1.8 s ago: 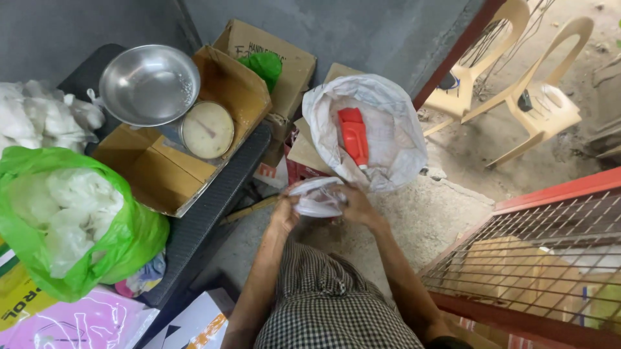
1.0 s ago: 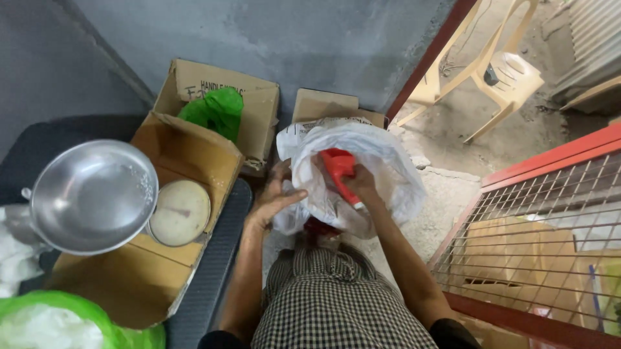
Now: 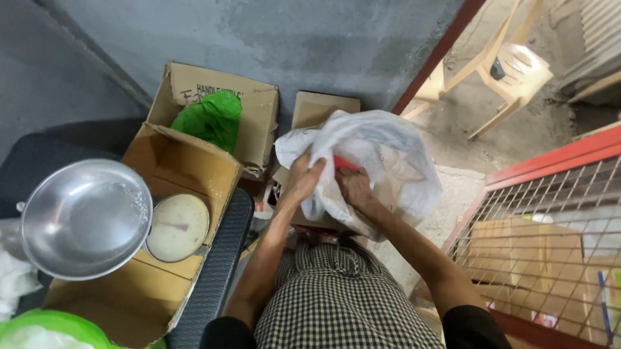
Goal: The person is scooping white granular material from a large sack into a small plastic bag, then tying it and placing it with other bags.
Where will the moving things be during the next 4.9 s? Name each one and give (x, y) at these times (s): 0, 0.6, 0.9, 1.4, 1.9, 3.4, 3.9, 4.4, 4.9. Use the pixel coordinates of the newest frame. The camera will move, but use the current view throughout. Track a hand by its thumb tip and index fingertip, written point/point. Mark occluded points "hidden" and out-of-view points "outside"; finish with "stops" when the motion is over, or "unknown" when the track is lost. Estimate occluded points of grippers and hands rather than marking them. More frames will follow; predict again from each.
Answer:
red plastic scoop: (344, 166) (351, 167) (354, 168) (375, 184) (378, 207) (144, 216) (95, 211) (98, 214) (201, 220)
large white woven sack: (369, 173) (390, 174) (380, 176) (376, 187) stops
small clear plastic bag: (312, 206) (315, 201) (316, 199) (308, 208) (298, 221) (96, 219) (93, 221) (100, 218) (86, 215)
left hand: (323, 161)/(322, 147) (363, 173)/(370, 151) (333, 156)/(329, 144) (329, 193)/(318, 148) (287, 204)/(281, 203) (90, 238)/(68, 229) (66, 231)/(65, 227) (69, 229)/(61, 223) (73, 239)/(19, 237)
right hand: (338, 180)/(337, 175) (347, 171)/(349, 166) (358, 180)/(363, 176) (379, 205)/(387, 203) (394, 232)/(403, 230) (168, 218)/(162, 201) (125, 202)/(107, 201) (130, 206)/(109, 204) (236, 232)/(242, 222)

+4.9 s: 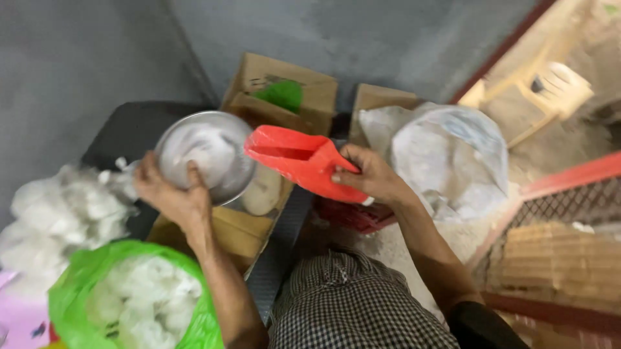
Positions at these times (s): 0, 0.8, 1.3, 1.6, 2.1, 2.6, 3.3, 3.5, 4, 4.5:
red plastic scoop: (306, 162) (439, 197) (474, 131) (458, 98) (444, 159) (443, 146) (418, 112) (405, 129) (408, 120) (422, 112)
large white woven sack: (446, 162) (439, 159) (433, 122) (408, 104) (443, 139) (452, 146) (432, 116) (418, 120) (431, 125) (445, 133)
left hand: (193, 164)/(154, 153) (414, 180)/(376, 154) (386, 153)/(388, 150) (361, 150)/(370, 146) (407, 164)/(392, 157) (432, 174)/(455, 145) (418, 140)/(409, 112) (409, 137)/(392, 120) (411, 138)/(396, 117) (424, 132)/(415, 109)
right hand: (334, 177)/(340, 170) (451, 211)/(457, 204) (490, 134)/(494, 131) (485, 103)/(487, 95) (459, 156)/(463, 154) (443, 156)/(437, 152) (479, 135)/(481, 134) (485, 109)/(487, 88) (498, 118)/(499, 108) (469, 165)/(472, 150)

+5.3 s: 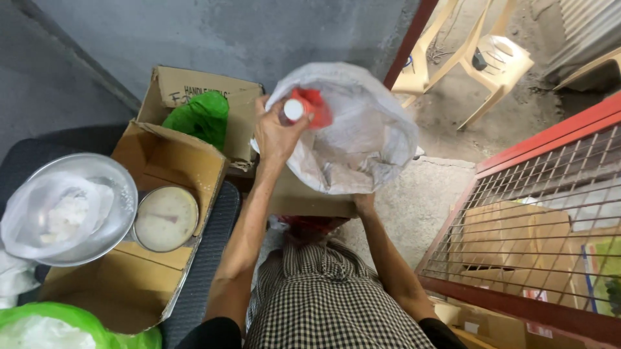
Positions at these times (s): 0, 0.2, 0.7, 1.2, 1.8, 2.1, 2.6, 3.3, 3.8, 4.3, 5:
red plastic scoop: (307, 108) (310, 127) (335, 169) (338, 176) (342, 158) (334, 153) hidden hidden hidden (333, 177) (329, 158)
large white woven sack: (343, 128) (350, 143) (353, 163) (357, 165) (353, 161) (353, 157) (358, 167) (351, 167) (339, 160) (335, 161) (344, 158)
left hand: (310, 115)/(291, 97) (318, 143)/(299, 120) (340, 191)/(331, 173) (330, 200)/(329, 168) (295, 154)/(306, 138) (296, 150)/(302, 132) (268, 146)/(264, 151) (276, 132)/(275, 132) (323, 192)/(310, 146) (301, 138)/(302, 120) (312, 140)/(323, 115)
right hand: (351, 182)/(355, 174) (381, 184)/(383, 179) (352, 171)/(352, 165) (344, 177)/(342, 174) (351, 179)/(360, 160) (335, 171)/(343, 158) (339, 164)/(348, 152) (396, 142)/(402, 132) (341, 176)/(344, 168) (344, 184)/(345, 177) (326, 171)/(328, 165)

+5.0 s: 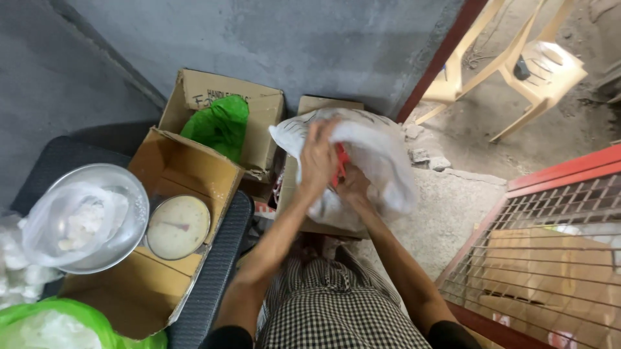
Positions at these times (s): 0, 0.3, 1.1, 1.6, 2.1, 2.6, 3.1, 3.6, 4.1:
red plastic scoop: (340, 163) (342, 166) (351, 183) (308, 180) (160, 190) (88, 206) (69, 200) (73, 199) (74, 197)
large white woven sack: (354, 167) (345, 156) stops
small clear plastic bag: (76, 221) (76, 221) (76, 221) (76, 221) (76, 221) (76, 205) (82, 201) (81, 204) (98, 199)
left hand: (323, 145)/(337, 121) (302, 111)/(301, 99) (306, 174)/(298, 173) (241, 190)/(239, 179) (52, 227)/(12, 229) (51, 202)/(65, 199) (51, 197)/(62, 191) (43, 197)/(53, 188) (63, 196)/(69, 187)
right hand: (335, 176)/(338, 170) (350, 189)/(353, 180) (369, 207)/(367, 201) (337, 200)/(338, 196) (198, 196)/(196, 189) (119, 198)/(94, 195) (90, 192)/(84, 194) (87, 191)/(85, 193) (94, 190)/(93, 192)

